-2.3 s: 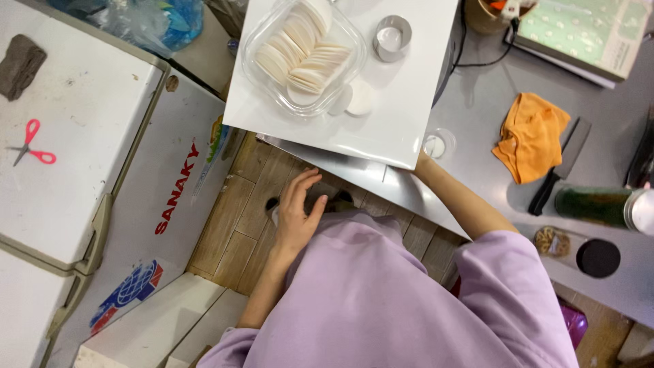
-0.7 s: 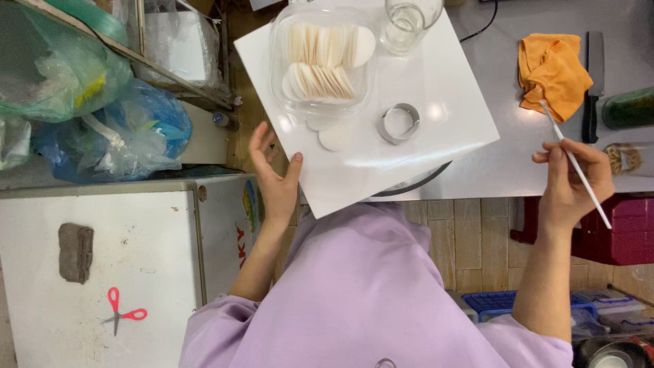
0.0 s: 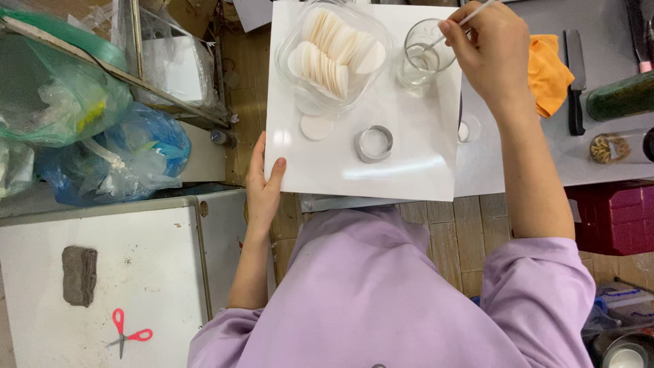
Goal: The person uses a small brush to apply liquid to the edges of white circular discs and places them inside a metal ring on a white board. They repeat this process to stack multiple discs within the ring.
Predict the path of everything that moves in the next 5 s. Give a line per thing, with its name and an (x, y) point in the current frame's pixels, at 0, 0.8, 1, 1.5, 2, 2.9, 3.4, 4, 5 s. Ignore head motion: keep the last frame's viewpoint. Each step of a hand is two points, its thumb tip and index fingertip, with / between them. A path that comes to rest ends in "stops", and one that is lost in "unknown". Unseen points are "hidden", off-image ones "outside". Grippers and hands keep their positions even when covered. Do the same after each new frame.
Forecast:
thin white brush: (456, 26) (472, 161) (468, 198) (436, 287) (401, 305) (452, 241) (491, 139) (471, 134) (461, 143)
metal ring: (374, 143) (374, 143) (374, 143) (374, 143) (374, 143) (374, 143) (374, 143) (388, 153) (389, 158)
left hand: (284, 156)/(266, 133) (380, 172)/(381, 153) (360, 197)/(361, 186) (337, 284)/(337, 278) outside (360, 260)/(367, 232) (360, 216)/(360, 198) (389, 170)/(386, 164) (389, 173)/(383, 170)
right hand: (449, 25)/(453, 31) (458, 149)/(455, 138) (444, 178)/(452, 175) (415, 266)/(422, 264) (384, 287)/(390, 285) (431, 212)/(438, 213) (444, 137)/(443, 136) (417, 149)/(421, 147) (402, 158)/(407, 160)

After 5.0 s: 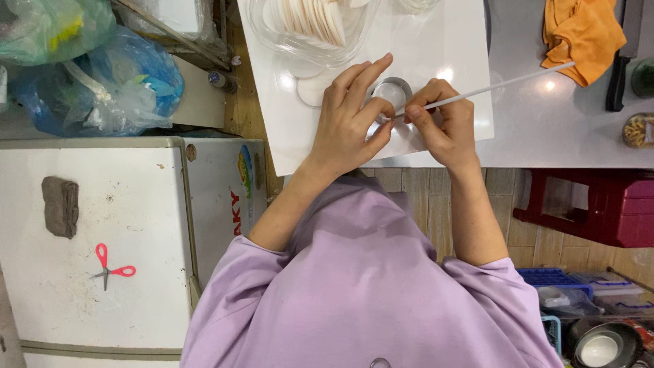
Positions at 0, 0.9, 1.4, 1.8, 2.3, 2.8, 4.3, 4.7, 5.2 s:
thin white brush: (482, 90) (513, 71) (504, 68) (500, 70) (495, 72) (598, 12) (481, 131) (476, 135) (460, 147)
metal ring: (391, 100) (395, 105) (401, 105) (402, 100) (402, 101) (392, 98) (380, 110) stops
white round disc: (313, 90) (313, 90) (313, 90) (313, 90) (313, 90) (313, 90) (317, 95) (317, 93) (398, 124)
left hand: (390, 122)/(383, 118) (393, 113)/(387, 108) (388, 105)/(392, 100) (388, 109)/(400, 107) (387, 111)/(394, 112) (381, 114)/(384, 111) (302, 90)/(306, 84) (303, 82)/(312, 73) (385, 129)/(370, 111)
right hand: (407, 105)/(413, 109) (456, 74)/(449, 83) (448, 75)/(442, 82) (445, 76)/(439, 83) (444, 78)/(437, 85) outside (467, 91)/(448, 87) (457, 95)/(441, 91) (416, 120)/(442, 124)

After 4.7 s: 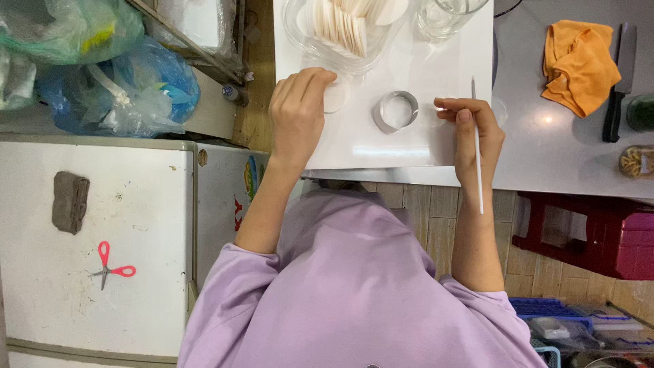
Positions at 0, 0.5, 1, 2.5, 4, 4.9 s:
thin white brush: (477, 145) (462, 156) (476, 152) (471, 145) (439, 146) (436, 142)
white round disc: (331, 96) (404, 131) (415, 125) (410, 121) (384, 130) (385, 130)
left hand: (319, 85)/(328, 76) (393, 133)/(380, 115) (380, 119)/(380, 108) (367, 116)/(362, 112) (369, 121)/(358, 129) (376, 123)/(367, 121)
right hand: (461, 106)/(447, 103) (422, 129)/(446, 133) (431, 123)/(460, 126) (425, 117)/(454, 119) (399, 123)/(436, 122) (397, 121)/(433, 117)

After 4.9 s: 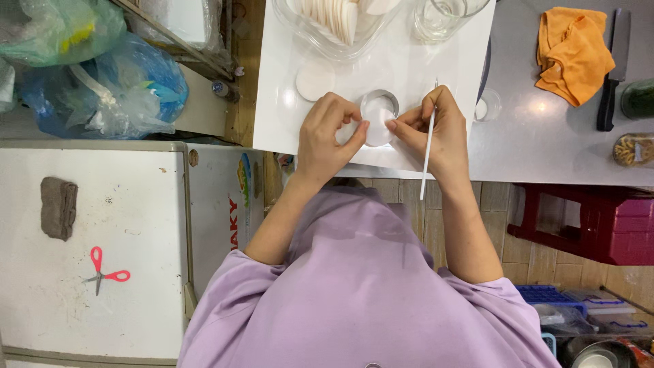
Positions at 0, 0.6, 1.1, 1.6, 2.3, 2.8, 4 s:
thin white brush: (429, 139) (417, 138) (424, 140) (419, 138) outside outside (466, 100)
left hand: (367, 121)/(358, 120) (379, 127)/(375, 122) (376, 133)/(371, 130) (374, 136)/(372, 133) stops
right hand: (389, 119)/(425, 113) (392, 122)/(413, 127) (394, 127)/(423, 124) (393, 126)/(417, 124) outside outside (436, 104)/(425, 111)

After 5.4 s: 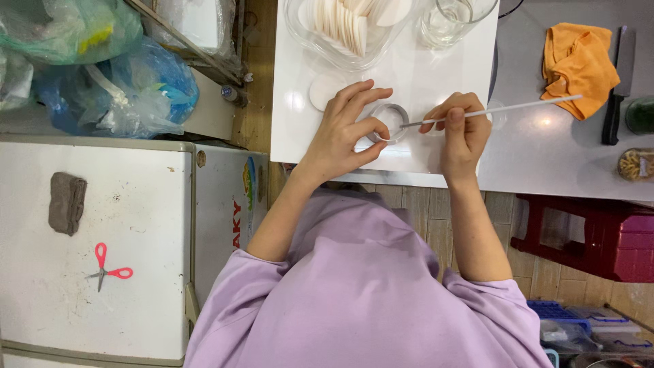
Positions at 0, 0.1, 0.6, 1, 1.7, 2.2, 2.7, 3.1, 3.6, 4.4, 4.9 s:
thin white brush: (490, 110) (497, 113) (500, 118) (499, 118) (443, 136) (467, 122) (466, 125) (461, 128) (437, 144) (433, 140) (430, 141)
white round disc: (327, 92) (327, 92) (327, 92) (327, 92) (378, 127) (423, 113) (422, 117) (415, 117) (391, 144) stops
left hand: (382, 145)/(378, 139) (381, 148)/(379, 137) (377, 147)/(374, 133) (337, 116)/(310, 76) (386, 150)/(368, 102) (399, 139)/(391, 130) (382, 141)/(380, 130) (376, 143)/(379, 137) (378, 141)/(367, 151) (378, 137)/(364, 150) (392, 143)/(384, 139)
right hand: (456, 106)/(443, 115) (467, 106)/(451, 112) (477, 106)/(458, 110) (478, 105)/(457, 106) (411, 130)/(426, 128) (434, 108)/(457, 117) (434, 111)/(447, 107) (432, 111)/(436, 102) (404, 138)/(412, 111) (401, 133)/(411, 108) (398, 133)/(408, 109)

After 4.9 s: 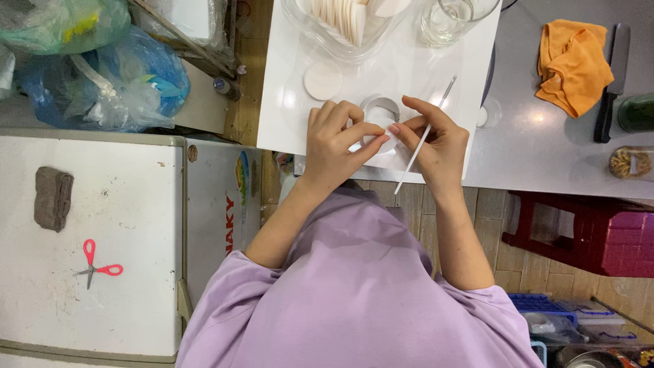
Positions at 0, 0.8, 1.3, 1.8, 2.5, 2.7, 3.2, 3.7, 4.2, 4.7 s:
thin white brush: (425, 135) (421, 133) (472, 92) outside (463, 126) (461, 129) (459, 127) (484, 123) (494, 120) (493, 121)
left hand: (385, 137)/(377, 133) (384, 138)/(376, 133) (385, 144)/(377, 135) (387, 142)/(375, 136) (379, 140)/(367, 136) (379, 140)/(367, 135) (379, 139)/(366, 135) (377, 141)/(366, 135) (370, 134)/(372, 128) (335, 98)/(309, 56)
right hand: (392, 127)/(403, 102) (391, 136)/(393, 115) (452, 93)/(445, 33) outside (427, 127)/(436, 121) (420, 129)/(432, 124) (419, 127)/(429, 124) (453, 117)/(457, 117) (473, 108)/(471, 111) (474, 107)/(469, 111)

